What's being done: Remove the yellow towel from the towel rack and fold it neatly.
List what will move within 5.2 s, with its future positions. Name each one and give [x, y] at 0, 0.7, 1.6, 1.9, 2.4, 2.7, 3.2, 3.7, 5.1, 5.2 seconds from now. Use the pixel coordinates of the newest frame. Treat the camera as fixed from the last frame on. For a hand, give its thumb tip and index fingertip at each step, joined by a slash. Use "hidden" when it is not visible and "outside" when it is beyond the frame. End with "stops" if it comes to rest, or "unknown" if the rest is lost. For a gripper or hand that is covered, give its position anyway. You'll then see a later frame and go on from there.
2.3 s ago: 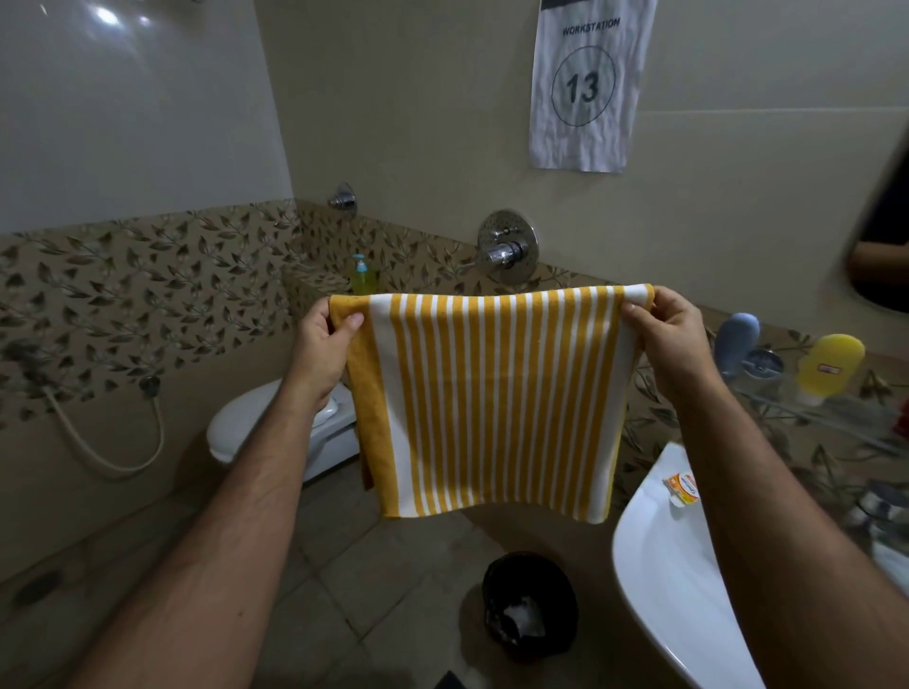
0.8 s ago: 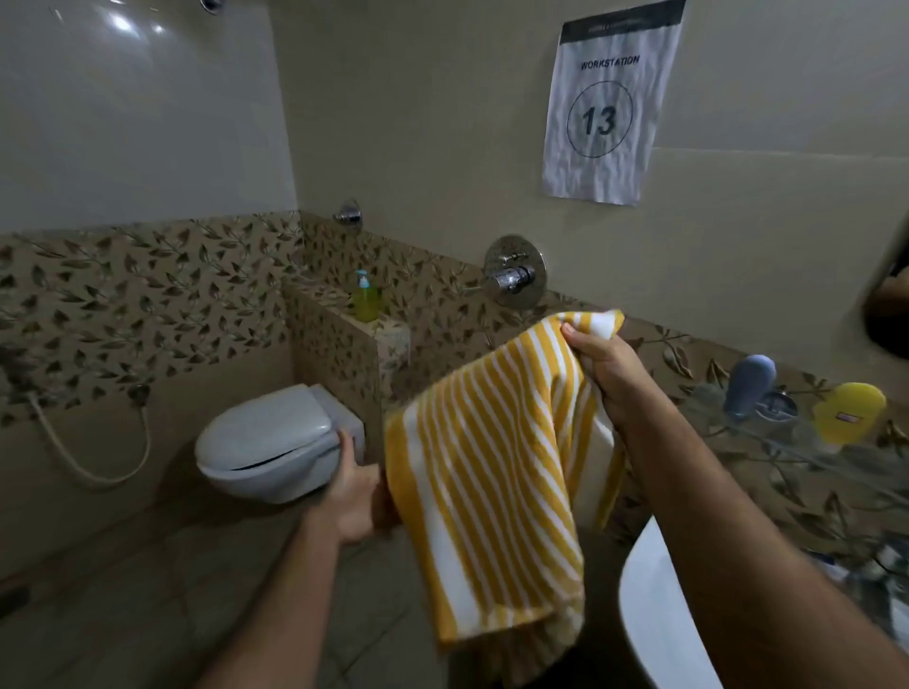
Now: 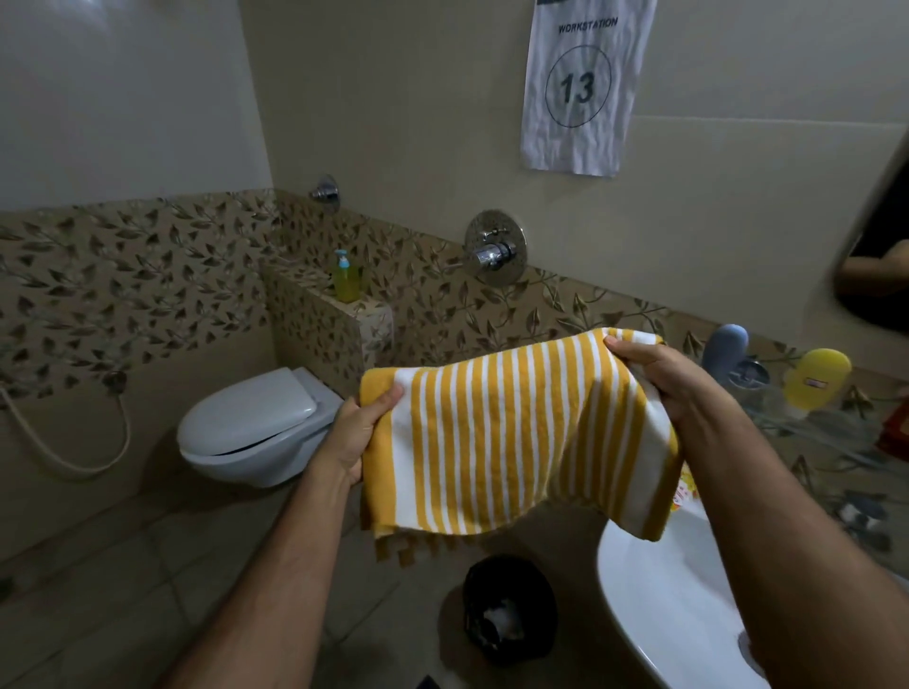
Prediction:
yellow and white striped towel: [511, 433] [510, 427] [498, 397] [509, 379] [521, 430] [539, 461] [527, 417] [517, 479] [876, 472] outside
left hand: [408, 385]/[396, 389] [398, 399]/[400, 372] [367, 368]/[351, 325] [362, 358]/[353, 347] [466, 393]/[450, 377] [588, 501]/[519, 381] [526, 433]/[515, 393] [476, 350]/[504, 356] [855, 363]/[802, 358] [892, 356]/[867, 350]
right hand: [600, 344]/[587, 357] [619, 370]/[611, 372] [618, 365]/[620, 350] [630, 339]/[631, 324] [540, 335]/[565, 298] [530, 369]/[559, 346] [552, 364]/[557, 356] [556, 376]/[551, 358] outside outside

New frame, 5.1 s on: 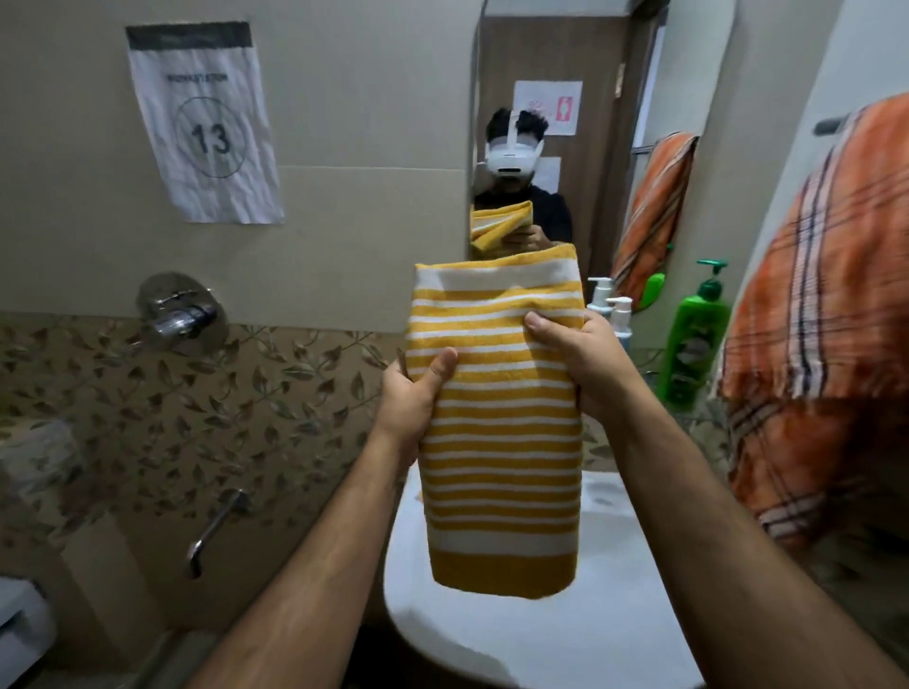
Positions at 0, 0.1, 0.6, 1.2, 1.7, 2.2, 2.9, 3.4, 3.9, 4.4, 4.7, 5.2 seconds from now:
yellow and white striped towel: [500, 423] [525, 412] [534, 412] [582, 408] [819, 397] outside outside outside outside outside outside outside
left hand: [459, 350]/[443, 352] [481, 337]/[474, 335] [490, 325]/[505, 331] [577, 336]/[571, 294] [782, 290]/[775, 240] outside outside outside outside outside outside outside
right hand: [527, 316]/[521, 309] [560, 310]/[555, 297] [569, 341]/[570, 328] [643, 342]/[684, 314] outside outside unknown

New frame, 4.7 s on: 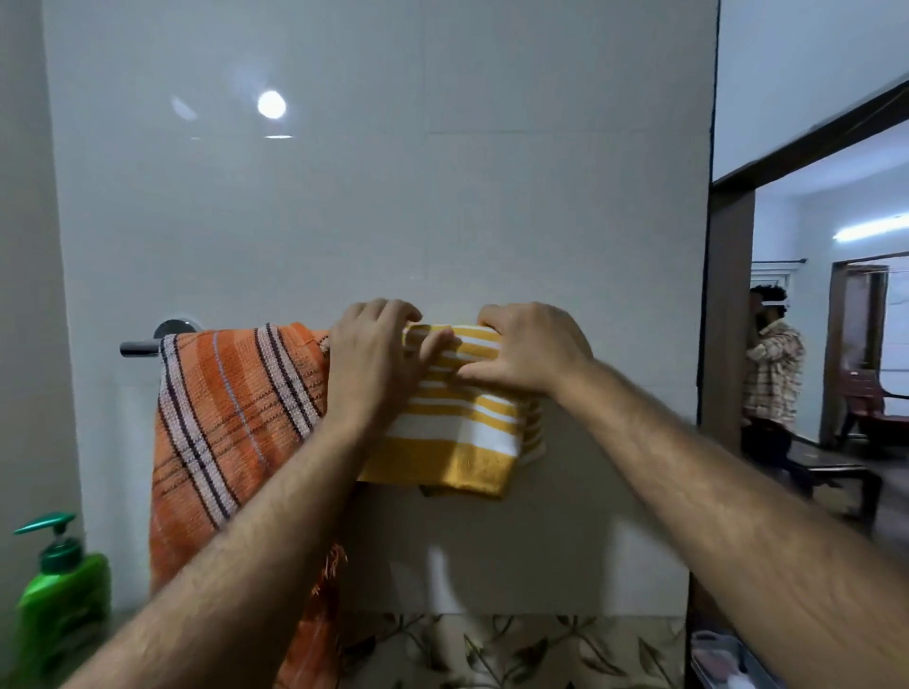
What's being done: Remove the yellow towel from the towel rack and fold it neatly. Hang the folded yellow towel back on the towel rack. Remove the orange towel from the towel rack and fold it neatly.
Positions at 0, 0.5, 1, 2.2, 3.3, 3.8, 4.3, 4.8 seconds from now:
yellow and white striped towel: [454, 415] [459, 411] [468, 414] [480, 408] [480, 408] [480, 408] hidden hidden
orange plaid towel: [234, 433] [234, 433] [234, 433] [243, 559] outside outside hidden hidden
left hand: [447, 328]/[416, 325] [403, 378]/[370, 387] [442, 401]/[389, 367] [254, 405]/[249, 393] outside outside unknown
right hand: [450, 374]/[483, 338] [493, 390]/[510, 377] [490, 408]/[528, 375] [274, 358]/[333, 363] outside outside unknown

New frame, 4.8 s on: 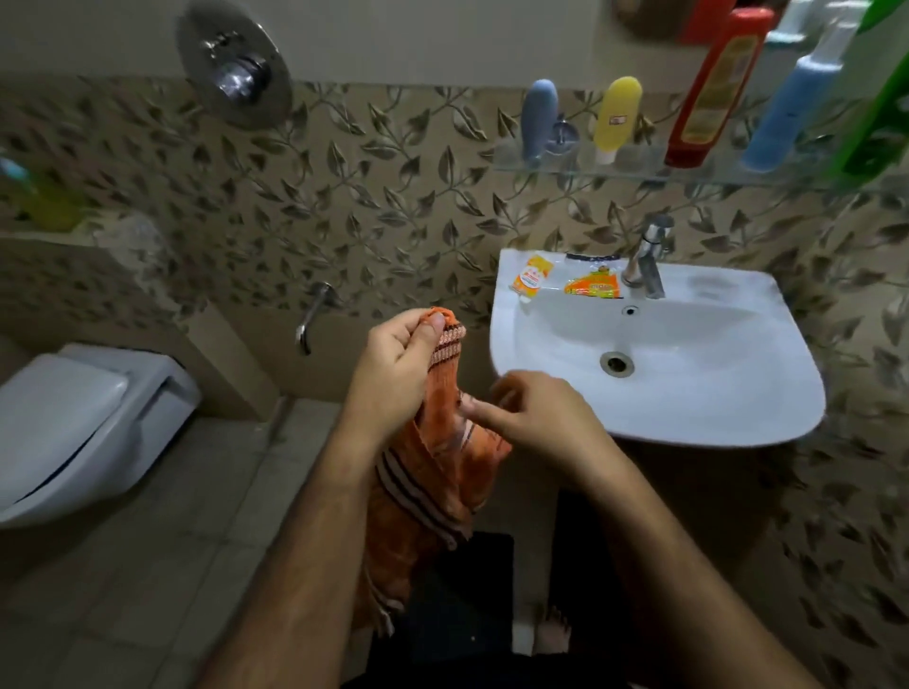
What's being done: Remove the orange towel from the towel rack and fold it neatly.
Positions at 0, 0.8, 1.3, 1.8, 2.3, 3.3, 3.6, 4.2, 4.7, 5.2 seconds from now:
orange plaid towel: [433, 462] [476, 433] [434, 481] [377, 491] [389, 479] [415, 457] [416, 462] [426, 489] [403, 465] [401, 461]
left hand: [437, 318]/[462, 326] [391, 322]/[403, 312] [359, 368]/[375, 380] [249, 441]/[265, 434] [234, 457]/[246, 464] [333, 385]/[355, 346] [274, 371]/[285, 363] [356, 387]/[347, 357] [272, 386]/[279, 384] [271, 394]/[272, 379]
right hand: [460, 401]/[488, 402] [449, 297]/[509, 296] [368, 425]/[344, 337] [325, 387]/[363, 384] [356, 350]/[384, 358] [348, 384]/[367, 389] [355, 380]/[379, 392] [348, 379]/[359, 386] [386, 372]/[407, 374] [359, 347]/[368, 348]

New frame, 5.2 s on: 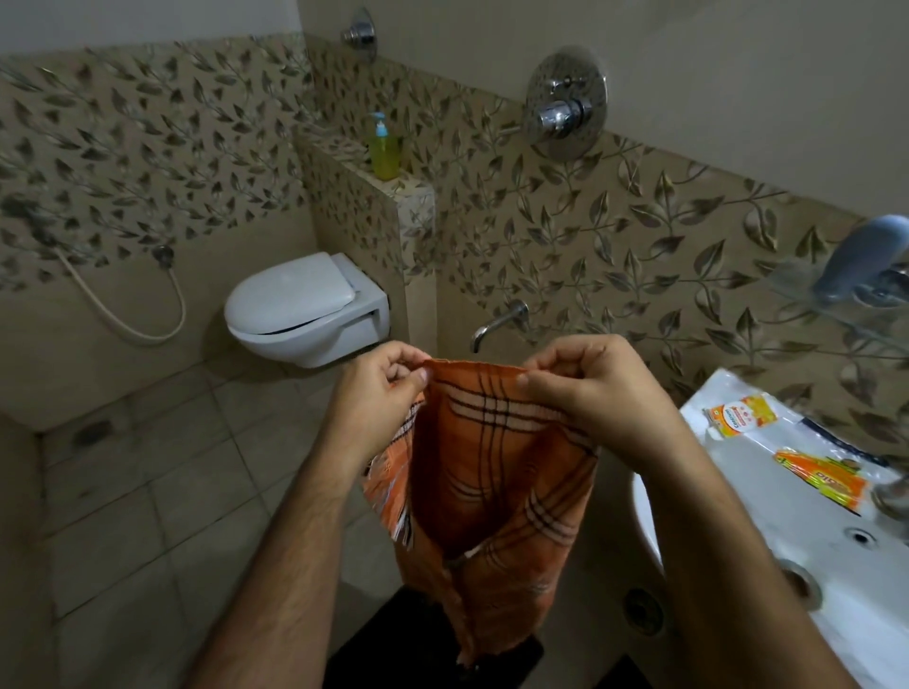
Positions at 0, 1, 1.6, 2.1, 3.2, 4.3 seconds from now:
orange plaid towel: [486, 497] [470, 544] [431, 567] [422, 569] [446, 583] [448, 580]
left hand: [427, 370]/[434, 360] [421, 419]/[424, 425] [426, 463]/[427, 409] [412, 420]/[428, 423] [464, 457]/[471, 458] [434, 436]/[447, 443]
right hand: [513, 380]/[519, 385] [507, 495]/[540, 491] [461, 461]/[470, 465] [445, 532]/[447, 533] [460, 486]/[488, 498] [460, 493]/[501, 510]

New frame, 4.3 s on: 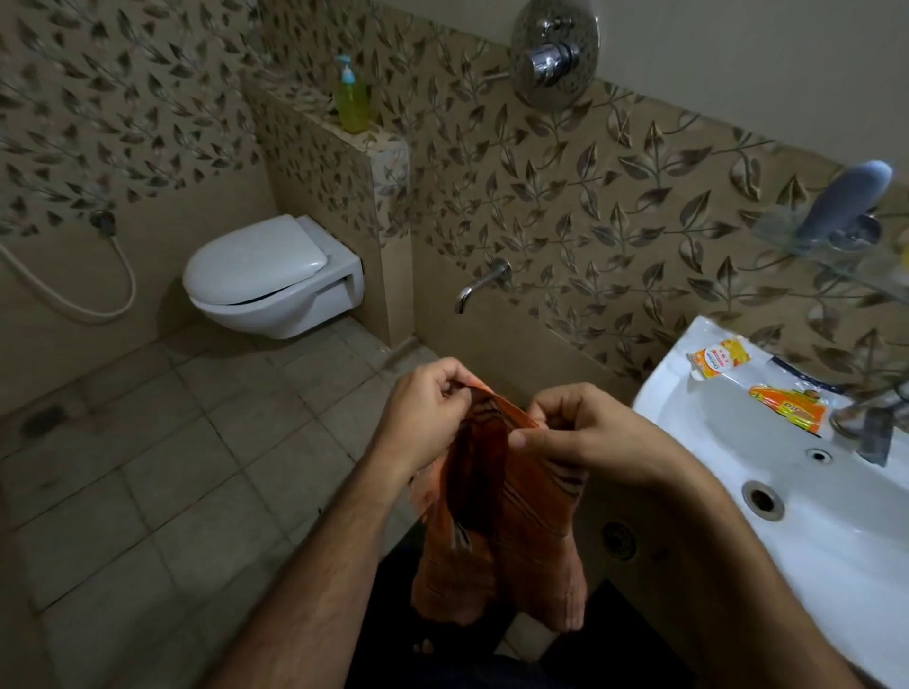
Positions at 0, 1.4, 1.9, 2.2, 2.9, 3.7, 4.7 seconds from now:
orange plaid towel: [500, 519] [513, 516] [503, 515] [520, 507] [511, 514] [519, 517] [507, 532]
left hand: [464, 390]/[481, 394] [471, 401]/[466, 362] [485, 372]/[495, 378] [452, 358]/[462, 363] [478, 380]/[494, 384] [531, 407]/[538, 404] [547, 405]/[554, 399]
right hand: [509, 438]/[549, 451] [520, 400]/[551, 410] [516, 456]/[516, 458] [556, 446]/[590, 462] [529, 427]/[537, 445] [542, 426]/[571, 424] [564, 428]/[536, 418]

